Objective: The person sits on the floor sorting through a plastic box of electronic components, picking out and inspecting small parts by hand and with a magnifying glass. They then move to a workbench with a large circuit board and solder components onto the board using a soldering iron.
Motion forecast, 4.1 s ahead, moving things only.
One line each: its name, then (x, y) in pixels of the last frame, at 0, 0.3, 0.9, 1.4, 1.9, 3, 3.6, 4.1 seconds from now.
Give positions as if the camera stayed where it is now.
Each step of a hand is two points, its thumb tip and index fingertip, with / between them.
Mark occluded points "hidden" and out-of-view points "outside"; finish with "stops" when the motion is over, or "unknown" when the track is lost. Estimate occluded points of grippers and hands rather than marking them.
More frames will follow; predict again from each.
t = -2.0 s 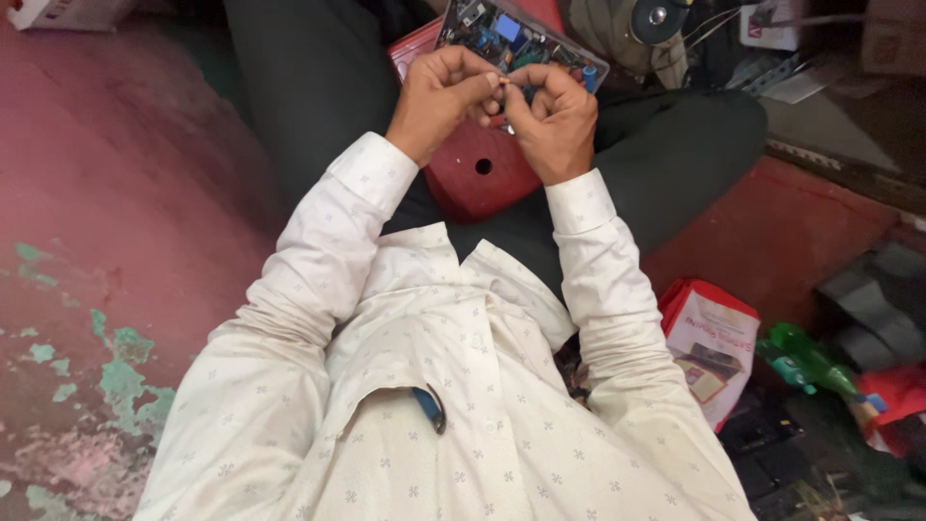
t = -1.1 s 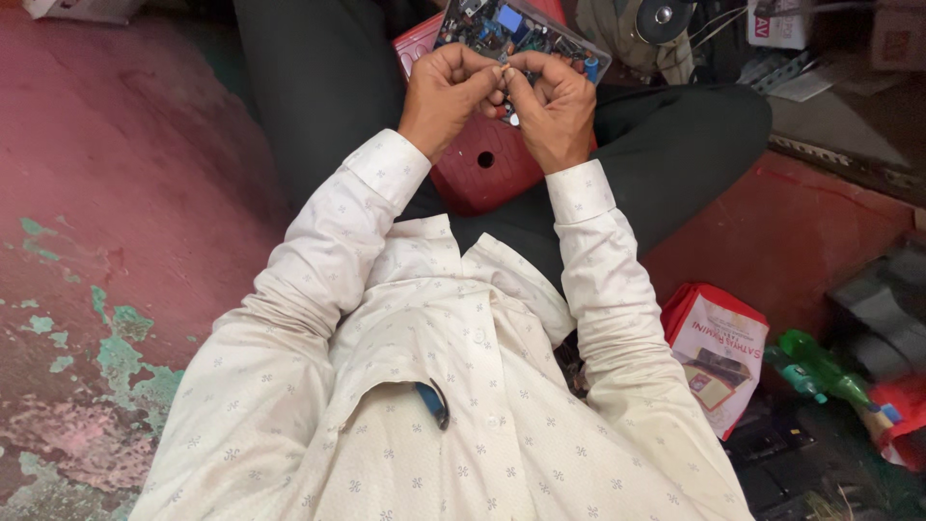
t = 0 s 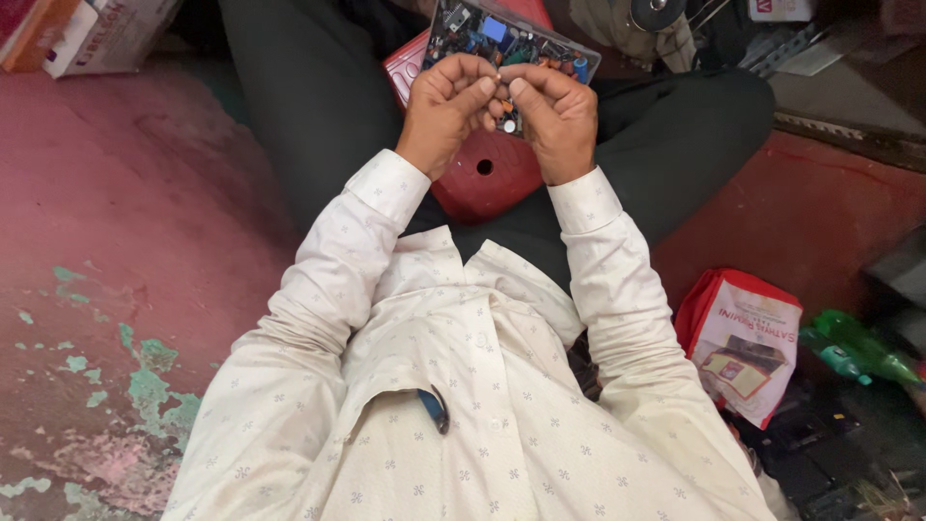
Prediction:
clear plastic box of electronic components: (509, 61) (509, 61) (509, 61) (509, 61) (509, 61) (510, 66) (507, 84) (550, 97)
small orange electronic component: (498, 78) (500, 78) (504, 92) (493, 79) (463, 53) hidden hidden hidden
left hand: (489, 81)/(495, 75) (495, 83)/(494, 81) (495, 94)/(499, 87) (486, 81)/(487, 75) (449, 55)/(452, 49) outside (444, 4)/outside (450, 8)/outside
right hand: (518, 83)/(504, 72) (510, 86)/(505, 75) (522, 93)/(510, 102) (547, 109)/(527, 69) (545, 78)/(536, 55) (587, 48)/(576, 59) (600, 48)/(581, 57) (662, 79)/(637, 75)

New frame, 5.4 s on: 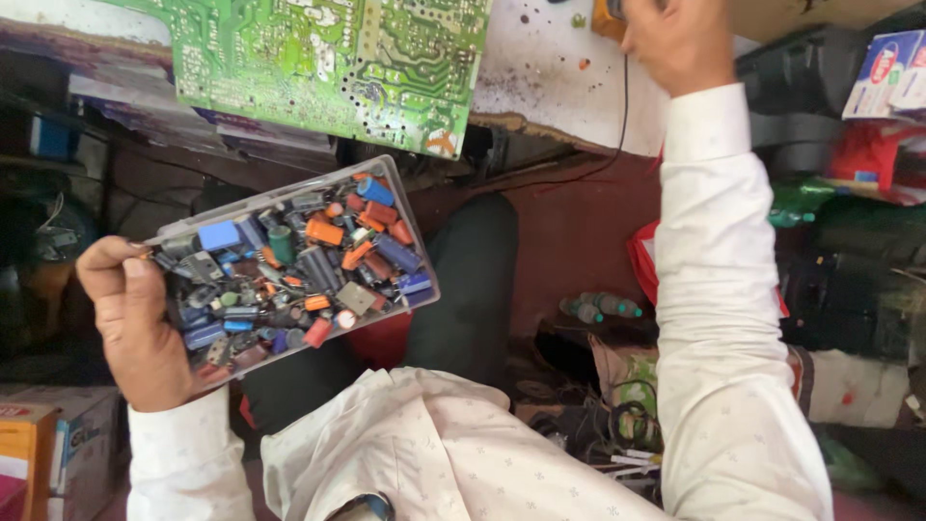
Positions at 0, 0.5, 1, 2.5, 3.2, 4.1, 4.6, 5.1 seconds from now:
clear plastic box of electronic components: (289, 272) (314, 298) (335, 279) hidden hidden hidden hidden hidden
small orange electronic component: (148, 252) (185, 275) hidden hidden hidden (395, 179) (423, 183) (416, 163)
black magnifying glass: outside outside outside outside outside hidden hidden (527, 205)
left hand: (138, 260)/(138, 260) (173, 286)/(170, 276) (190, 277)/(193, 267) unknown
right hand: (634, 5)/(635, 18) (580, 4)/(579, 8) (588, 20)/(590, 21) (524, 234)/(541, 229) (437, 253)/(458, 225) unknown

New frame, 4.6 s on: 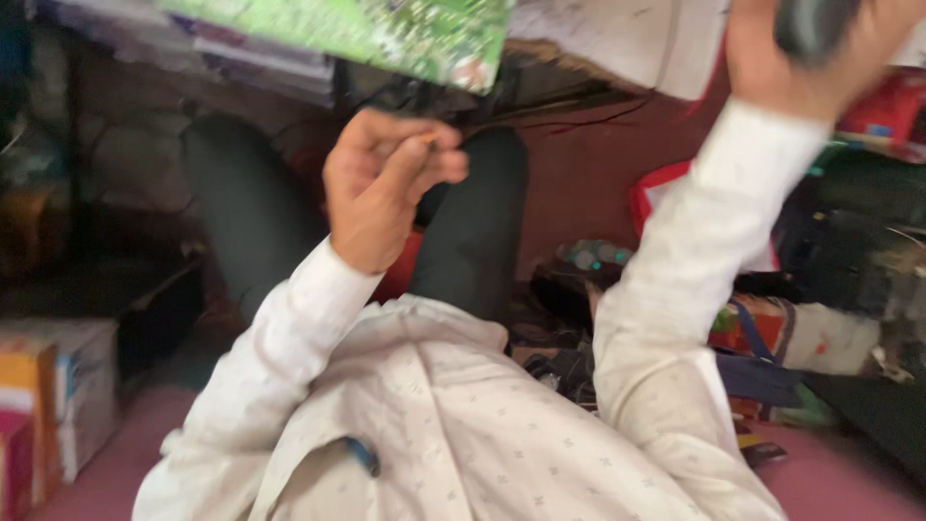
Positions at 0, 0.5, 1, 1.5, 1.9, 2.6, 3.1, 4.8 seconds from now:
small orange electronic component: (431, 137) (423, 114) (423, 112) (423, 110) (423, 111) (416, 107) (410, 110) (257, 140)
black magnifying glass: hidden (526, 176) (471, 178) (471, 188) (467, 190) (454, 193) (445, 195) outside
left hand: (415, 140)/(416, 132) (411, 119)/(415, 110) (410, 119)/(414, 109) (410, 118)/(412, 106) (410, 119)/(412, 108) (401, 113)/(408, 102) (395, 116)/(403, 106) (240, 154)/(237, 144)

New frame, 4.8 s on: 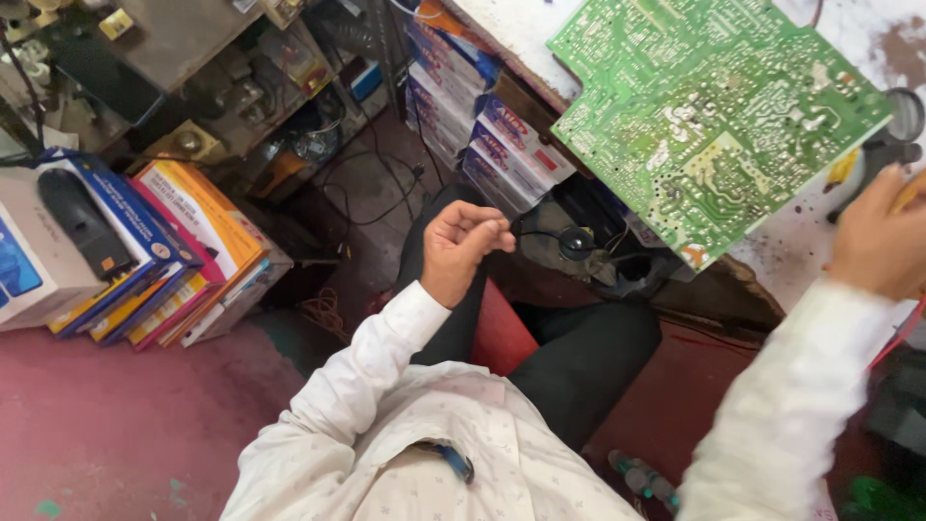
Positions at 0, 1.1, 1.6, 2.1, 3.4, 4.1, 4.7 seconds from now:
small orange electronic component: (506, 223) (565, 231) (522, 184) (570, 209) (544, 167) (568, 215) (555, 194)
small round yellow tin of flux: hidden outside outside outside (517, 157) (547, 205) (546, 206)
left hand: (491, 224)/(494, 218) (552, 226)/(560, 227) (500, 169)/(498, 151) outside (525, 201)/(505, 133) (553, 249)/(537, 186) (547, 243)/(540, 187)
right hand: (876, 176)/(888, 183) (570, 237)/(578, 223) (523, 192)/(529, 168) (579, 213)/(580, 201) (554, 179)/(561, 169) (574, 222)/(582, 217) (558, 203)/(568, 197)

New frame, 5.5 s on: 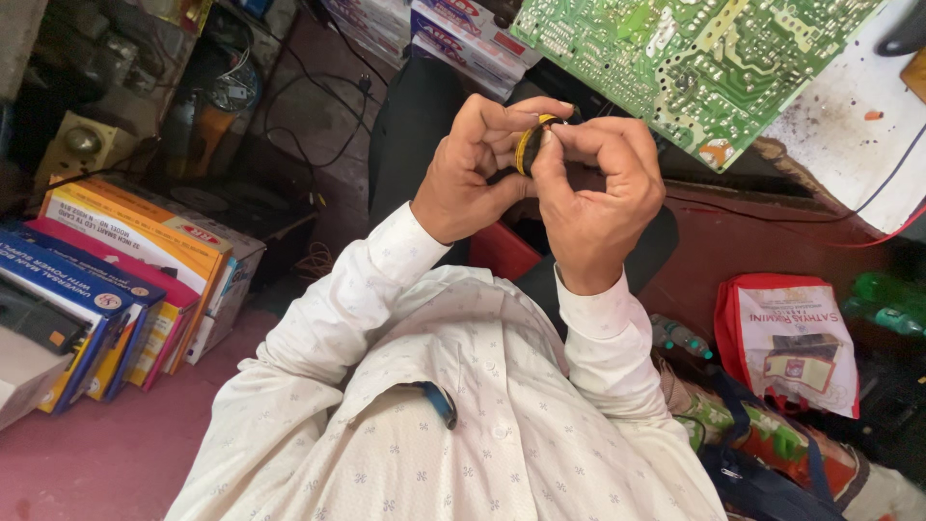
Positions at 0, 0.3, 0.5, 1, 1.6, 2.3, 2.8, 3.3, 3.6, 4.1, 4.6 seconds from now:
small orange electronic component: (547, 126) (547, 128) (557, 134) (587, 143) (772, 164) (704, 152) (586, 128) (266, 76) (196, 128) (315, 98) (535, 120)
small round yellow tin of flux: (538, 145) (539, 148) (537, 140) (518, 115) hidden hidden hidden outside stops
yellow soldering iron: outside outside outside outside outside outside outside outside outside outside (883, 272)
left hand: (538, 181)/(528, 128) (540, 180)/(526, 139) (539, 182)/(519, 122) (524, 156)/(496, 89) outside (615, 163)/(635, 138) (569, 144)/(581, 116) (261, 94)/(255, 77) (190, 137)/(178, 126) (304, 109)/(296, 109) (523, 119)/(525, 109)
right hand: (550, 134)/(558, 133) (548, 140)/(559, 137) (561, 143)/(568, 142) (594, 153)/(602, 148) (774, 173)/(781, 167) (713, 167)/(703, 157) (602, 139)/(584, 139) outside outside (593, 132)/(627, 69) (848, 279)/(840, 285)

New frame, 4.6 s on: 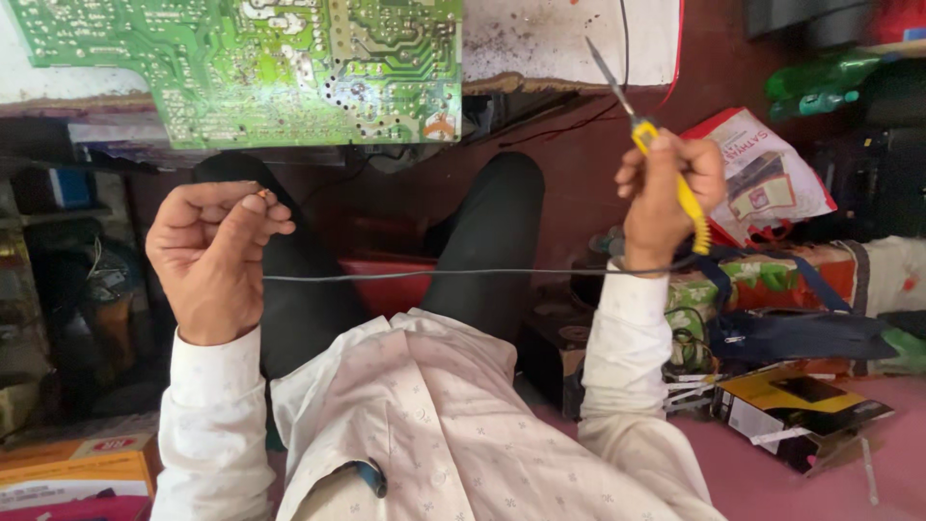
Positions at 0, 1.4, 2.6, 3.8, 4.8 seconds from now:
small orange electronic component: (263, 194) (264, 184) (333, 84) hidden (388, 20)
yellow soldering iron: (647, 137) (621, 104) (624, 130) (622, 167) (511, 138)
left hand: (249, 201)/(243, 191) (252, 189)/(247, 182) (323, 96)/(316, 90) (385, 15)/(385, 8) (382, 13)/(383, 11)
right hand: (665, 140)/(665, 148) (639, 96)/(637, 123) (655, 124)/(651, 145) (650, 166)/(649, 180) (536, 131)/(537, 153)

